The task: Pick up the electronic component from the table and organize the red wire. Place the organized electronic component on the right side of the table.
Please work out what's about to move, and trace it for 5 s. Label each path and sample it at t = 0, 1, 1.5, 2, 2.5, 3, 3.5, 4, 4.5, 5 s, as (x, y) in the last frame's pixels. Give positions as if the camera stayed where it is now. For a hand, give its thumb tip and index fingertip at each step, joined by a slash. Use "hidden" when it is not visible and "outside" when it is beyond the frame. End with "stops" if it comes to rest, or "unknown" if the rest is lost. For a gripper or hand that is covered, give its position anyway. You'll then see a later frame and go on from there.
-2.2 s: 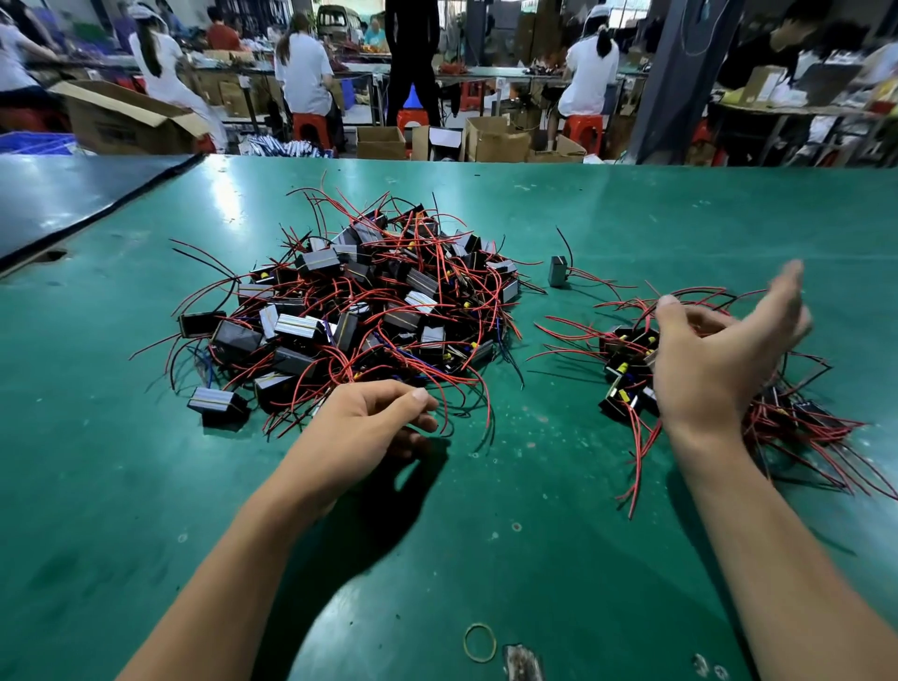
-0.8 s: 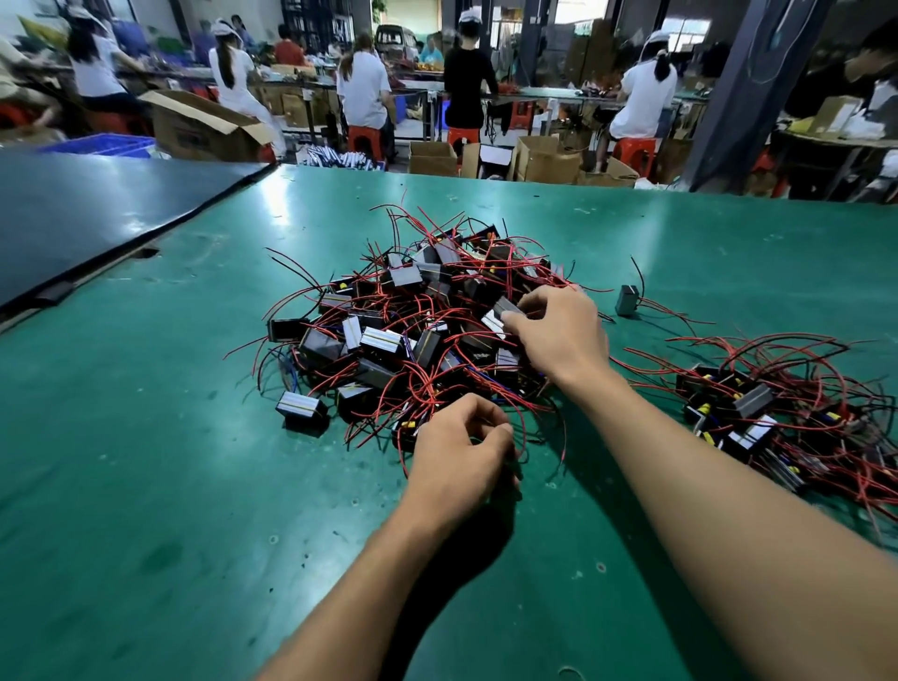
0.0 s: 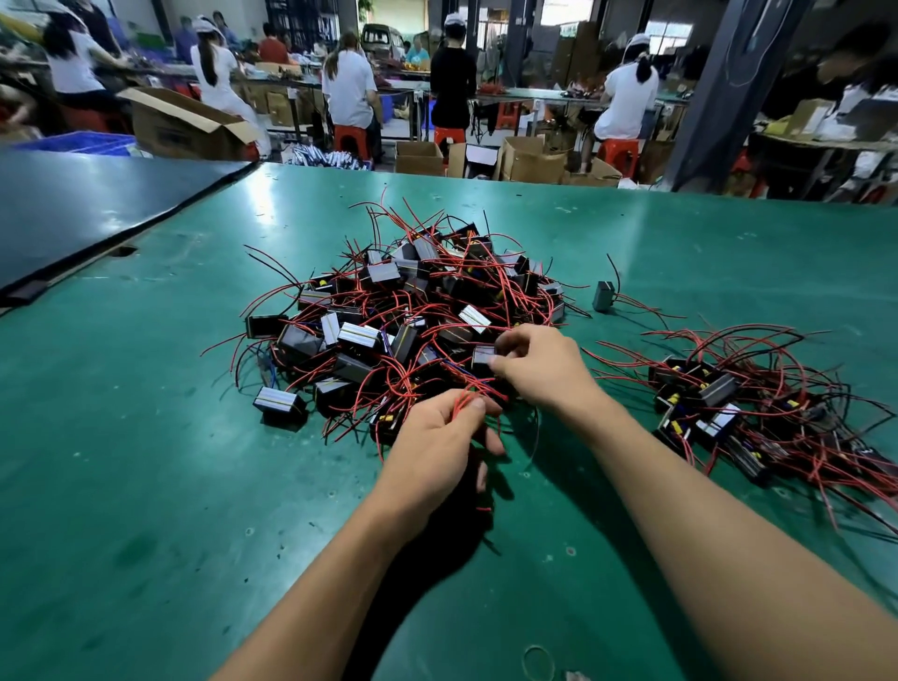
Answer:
gray-black electronic module with red, black and blue wires: (485, 359) (522, 331) (515, 406) (515, 424) (543, 318) (547, 233) (500, 305) (500, 305) (531, 313) (604, 468)
left hand: (481, 397)/(496, 415) (461, 378)/(474, 417) (467, 386)/(478, 421) (495, 422)/(481, 418) (459, 376)/(479, 408) (433, 360)/(445, 392) (434, 360)/(450, 383) (459, 382)/(448, 361) (442, 386)/(433, 353) (449, 395)/(438, 362)
right hand: (486, 360)/(494, 347) (499, 344)/(525, 321) (510, 394)/(516, 381) (510, 424)/(510, 396) (543, 323)/(552, 299) (543, 233)/(556, 220) (486, 323)/(497, 302) (490, 291)/(498, 268) (520, 312)/(531, 296) (599, 462)/(609, 438)

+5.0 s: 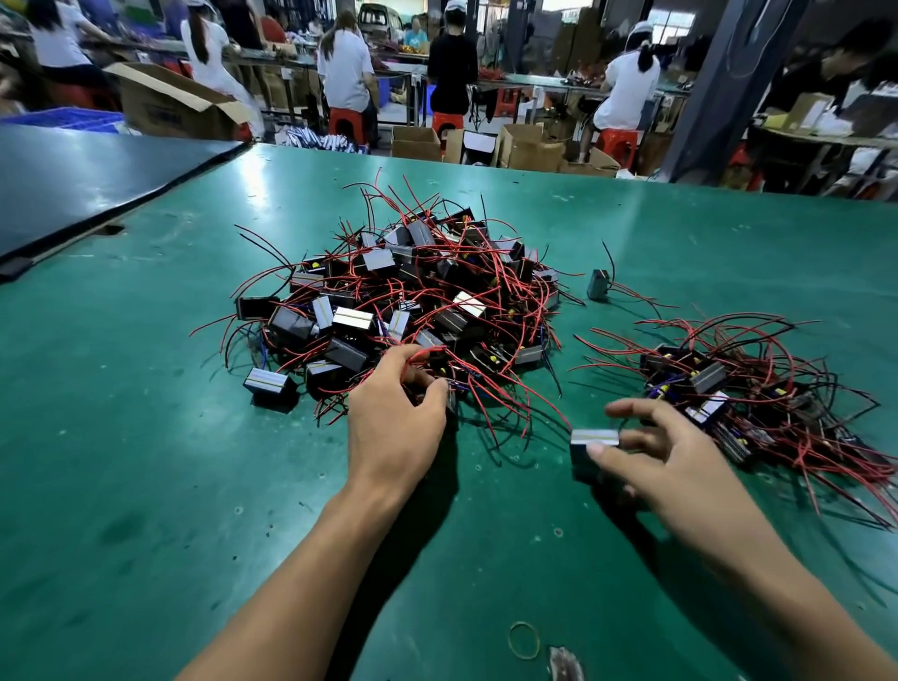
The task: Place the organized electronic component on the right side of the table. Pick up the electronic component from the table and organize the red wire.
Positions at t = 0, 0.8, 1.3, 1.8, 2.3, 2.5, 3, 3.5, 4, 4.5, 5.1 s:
gray-black electronic module with red, black and blue wires: (593, 452) (579, 462) (569, 468) (540, 484) (539, 484) (539, 488) (512, 509) (495, 510) (501, 513) (527, 470) (578, 524)
left hand: (442, 378)/(432, 345) (420, 391)/(433, 341) (441, 388)/(448, 353) (432, 377)/(436, 340) (432, 375)/(429, 340) (430, 375)/(430, 338) (427, 378)/(430, 340) (427, 380)/(431, 341) (444, 380)/(446, 345) (446, 373)/(443, 343) (482, 385)/(501, 398)
right hand: (589, 445)/(600, 422) (508, 407)/(512, 404) (509, 423)/(511, 428) (552, 399)/(546, 388) (516, 425)/(530, 406) (518, 422)/(529, 419) (540, 470)/(538, 462) (485, 397)/(465, 400) (465, 396)/(461, 408) (522, 352)/(515, 362) (529, 400)/(526, 411)

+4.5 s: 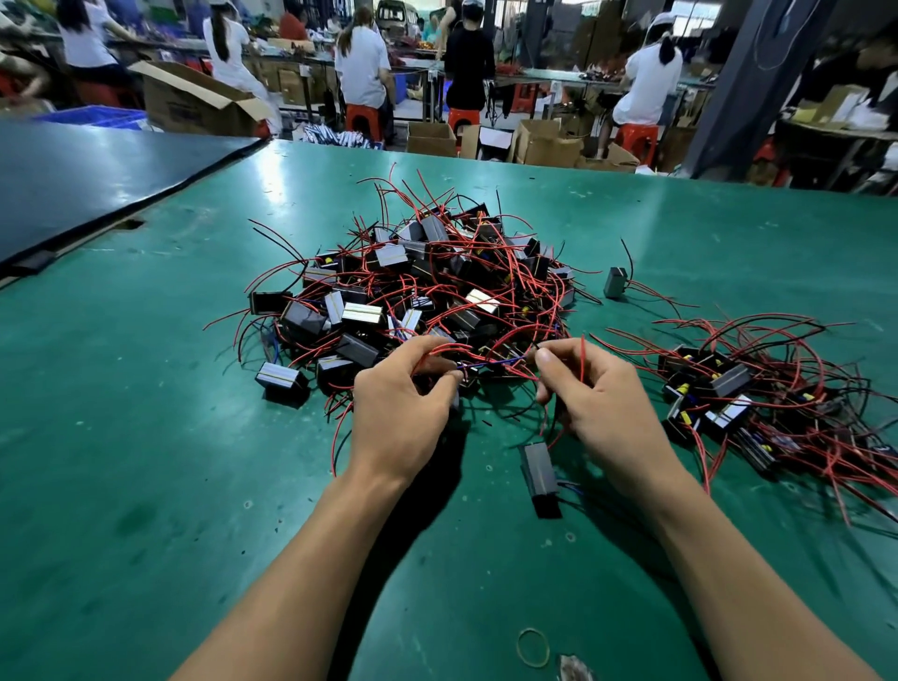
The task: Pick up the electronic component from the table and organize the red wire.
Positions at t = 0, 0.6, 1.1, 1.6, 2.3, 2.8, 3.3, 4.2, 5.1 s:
gray-black electronic module with red, black and blue wires: (539, 473) (591, 530) (575, 531) (581, 550) (575, 537) (565, 569) (567, 547) (640, 504) (649, 507)
gray-black electronic module with yellow part and red wires: hidden hidden (470, 497) (470, 502) (515, 431) (503, 491) hidden hidden (491, 426)
left hand: (457, 372)/(454, 341) (494, 385)/(513, 398) (476, 350)/(521, 396) (483, 426)/(501, 414) (444, 350)/(450, 330) (508, 415)/(522, 398) (530, 493)/(510, 469) (518, 466)/(509, 454) (490, 394)/(490, 398)
right hand: (536, 352)/(528, 362) (542, 401)/(539, 412) (549, 422)/(539, 409) (546, 450)/(540, 432) (534, 415)/(528, 419) (515, 454)/(512, 465) (559, 407)/(537, 409) (551, 437)/(559, 431) (578, 406)/(571, 405)

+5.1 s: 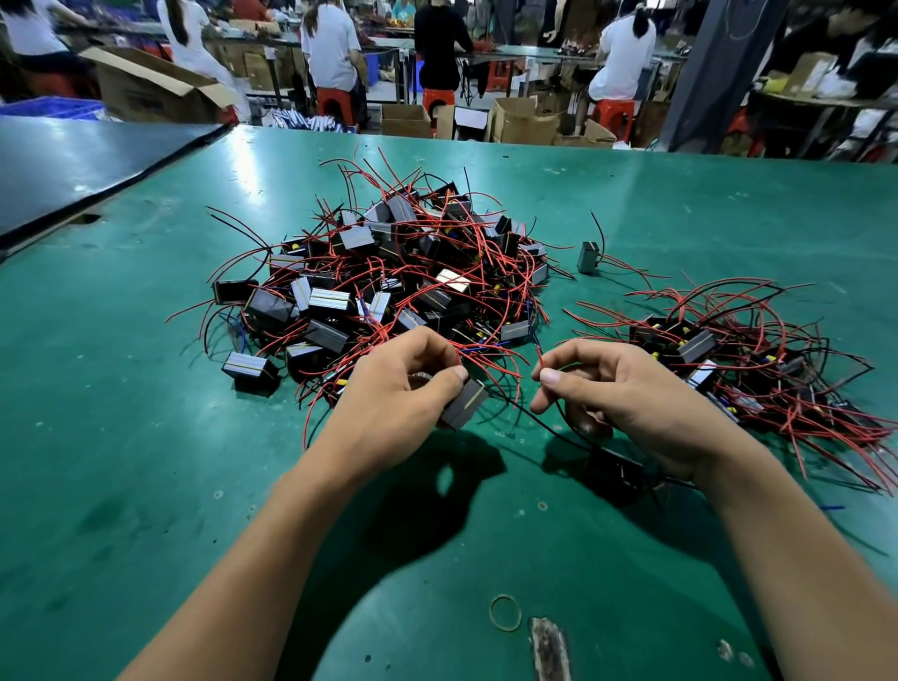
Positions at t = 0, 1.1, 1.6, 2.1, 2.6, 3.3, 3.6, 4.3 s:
gray-black electronic module with red, black and blue wires: (616, 470) (586, 484) (588, 486) (622, 494) (613, 500) (593, 503) (599, 501) (588, 519)
gray-black electronic module with yellow part and red wires: (460, 402) (489, 427) (492, 438) (483, 427) (480, 415) (495, 406) (486, 416) (500, 432)
left hand: (458, 370)/(458, 373) (495, 395)/(498, 397) (494, 408)/(500, 409) (489, 404)/(493, 403) (488, 392)/(489, 388) (495, 391)/(494, 378) (489, 385)/(494, 375) (512, 392)/(506, 380)
right hand: (544, 376)/(539, 377) (517, 381)/(503, 371) (503, 386)/(510, 396) (506, 388)/(510, 405) (506, 381)/(513, 402) (511, 369)/(503, 387) (515, 365)/(497, 379) (513, 370)/(526, 375)

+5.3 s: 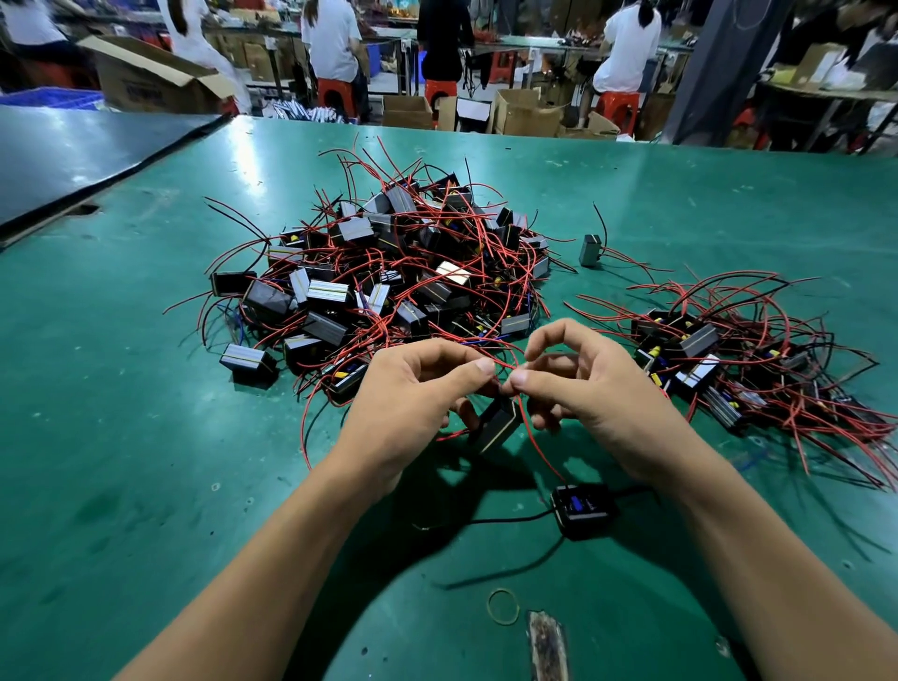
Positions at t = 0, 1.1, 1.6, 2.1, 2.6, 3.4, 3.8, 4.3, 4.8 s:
gray-black electronic module with red, black and blue wires: (582, 507) (599, 512) (600, 515) (598, 513) (592, 506) (562, 426) (579, 441) (574, 438) (569, 426)
left hand: (490, 365)/(492, 375) (493, 376)/(494, 379) (481, 388)/(476, 401) (475, 380)/(488, 385) (492, 426)/(480, 393) (477, 406)/(469, 392) (470, 399)/(461, 391) (455, 374)/(448, 321) (457, 379)/(459, 331)
right hand: (509, 378)/(522, 361) (498, 395)/(494, 393) (488, 406)/(485, 402) (492, 392)/(497, 395) (491, 374)/(497, 385) (437, 320)/(484, 348) (482, 329)/(491, 347) (464, 314)/(470, 345) (470, 308)/(469, 309)

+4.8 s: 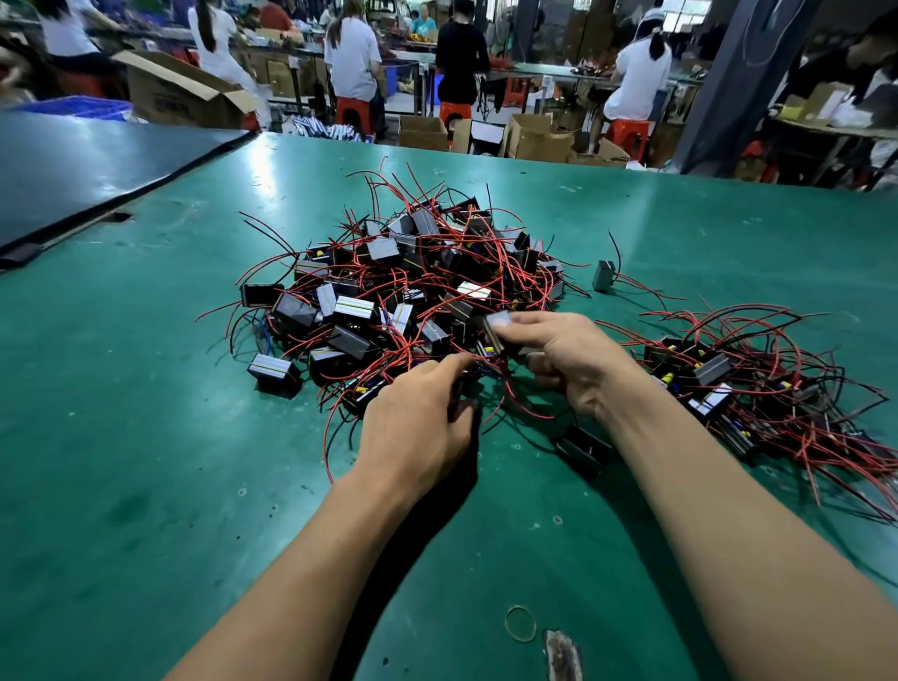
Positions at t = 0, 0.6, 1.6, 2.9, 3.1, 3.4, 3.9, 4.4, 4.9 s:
gray-black electronic module with red, black and blue wires: (584, 448) (625, 473) (578, 512) (571, 408) (580, 410) (580, 407) (569, 375) stops
gray-black electronic module with yellow part and red wires: (497, 331) (570, 327) (523, 368) (432, 356) (413, 338) (351, 307) (510, 491) (451, 383) (453, 396)
left hand: (475, 397)/(479, 350) (484, 386)/(485, 330) (499, 360)/(501, 349) (414, 312)/(374, 266) (377, 304)/(341, 270) (316, 285)/(273, 270) (522, 462)/(514, 442) (459, 342)/(460, 339) (463, 365)/(464, 363)
right hand: (491, 328)/(488, 329) (583, 319)/(546, 336) (532, 349)/(500, 375) (546, 375)/(547, 396) (561, 363)/(558, 387) (573, 350)/(567, 378) (531, 372)/(525, 347) (452, 415)/(449, 390) (480, 418)/(506, 410)

